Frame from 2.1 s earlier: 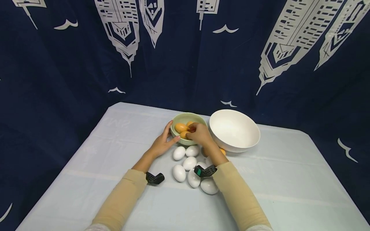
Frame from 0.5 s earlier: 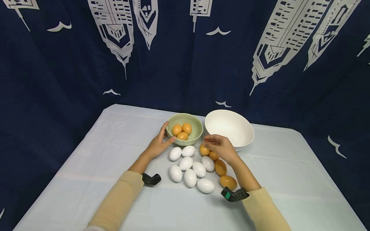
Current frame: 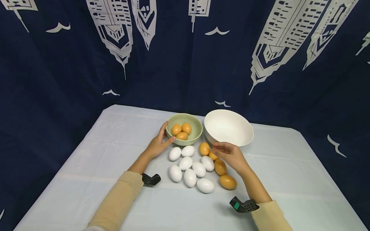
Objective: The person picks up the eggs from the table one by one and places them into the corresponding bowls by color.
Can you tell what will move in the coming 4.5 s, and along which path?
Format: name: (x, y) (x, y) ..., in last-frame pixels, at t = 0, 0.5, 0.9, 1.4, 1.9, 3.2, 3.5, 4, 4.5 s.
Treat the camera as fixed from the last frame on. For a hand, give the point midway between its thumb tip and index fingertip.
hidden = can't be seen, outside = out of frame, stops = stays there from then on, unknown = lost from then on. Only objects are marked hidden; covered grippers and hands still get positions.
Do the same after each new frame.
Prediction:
brown egg: (228, 182) (228, 182) (228, 182) (228, 182) (228, 182) (230, 182) (231, 179) (225, 164) (213, 152)
right hand: (217, 149) (227, 156) (230, 165) (232, 176) (232, 181) (233, 182) (234, 180) (228, 164) (217, 153)

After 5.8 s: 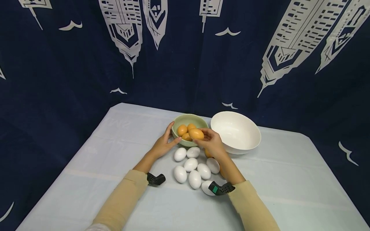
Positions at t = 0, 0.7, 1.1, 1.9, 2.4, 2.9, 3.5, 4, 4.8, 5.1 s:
right hand: (200, 135) (197, 130) (198, 130) (196, 132) (195, 133) (195, 133) (198, 133) (205, 138) (214, 146) (220, 151)

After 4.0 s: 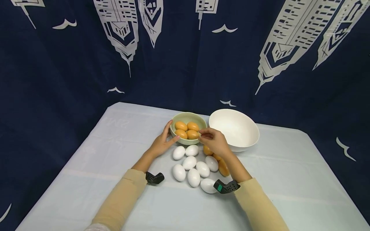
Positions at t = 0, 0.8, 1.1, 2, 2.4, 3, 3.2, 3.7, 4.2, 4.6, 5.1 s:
brown egg: (224, 168) (224, 168) (224, 168) (224, 168) (225, 168) (225, 167) (225, 168) (225, 167) (227, 166) (225, 164) (220, 155)
right hand: (203, 136) (212, 144) (218, 149) (229, 158) (228, 161) (226, 164) (226, 164) (226, 165) (229, 163) (227, 160) (222, 152)

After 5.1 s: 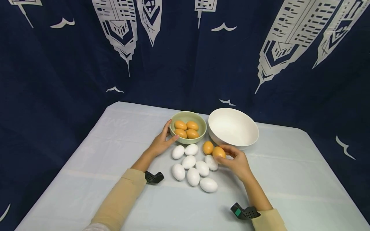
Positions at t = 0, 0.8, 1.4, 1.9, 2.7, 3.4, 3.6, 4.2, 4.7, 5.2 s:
brown egg: (219, 154) (207, 142) (200, 132) (195, 127) (186, 125) stops
right hand: (221, 151) (209, 140) (202, 130) (197, 125) (188, 122) (189, 124) (189, 124) (189, 125) (190, 122) (198, 121)

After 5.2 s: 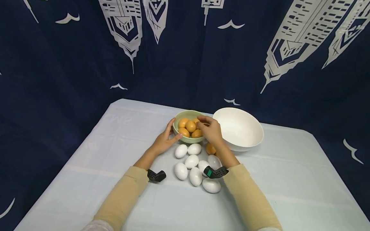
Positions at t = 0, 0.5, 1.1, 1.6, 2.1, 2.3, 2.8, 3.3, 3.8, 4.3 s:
brown egg: (223, 153) (223, 153) (223, 153) (223, 153) (224, 155) (225, 155) (229, 158) (230, 158) (231, 158) (226, 153)
right hand: (202, 120) (208, 127) (215, 138) (222, 145) (224, 151) (226, 152) (231, 157) (232, 158) (233, 158) (228, 154)

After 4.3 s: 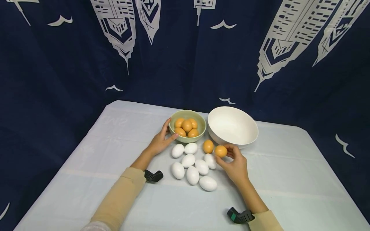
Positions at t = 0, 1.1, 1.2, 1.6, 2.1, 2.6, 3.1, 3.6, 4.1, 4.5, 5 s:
brown egg: (221, 151) (204, 134) (202, 133) (194, 130) (189, 132) (184, 134) stops
right hand: (224, 152) (207, 135) (206, 133) (197, 131) (191, 132) (191, 133) (192, 134) (195, 135) (200, 137) (206, 142) (211, 146)

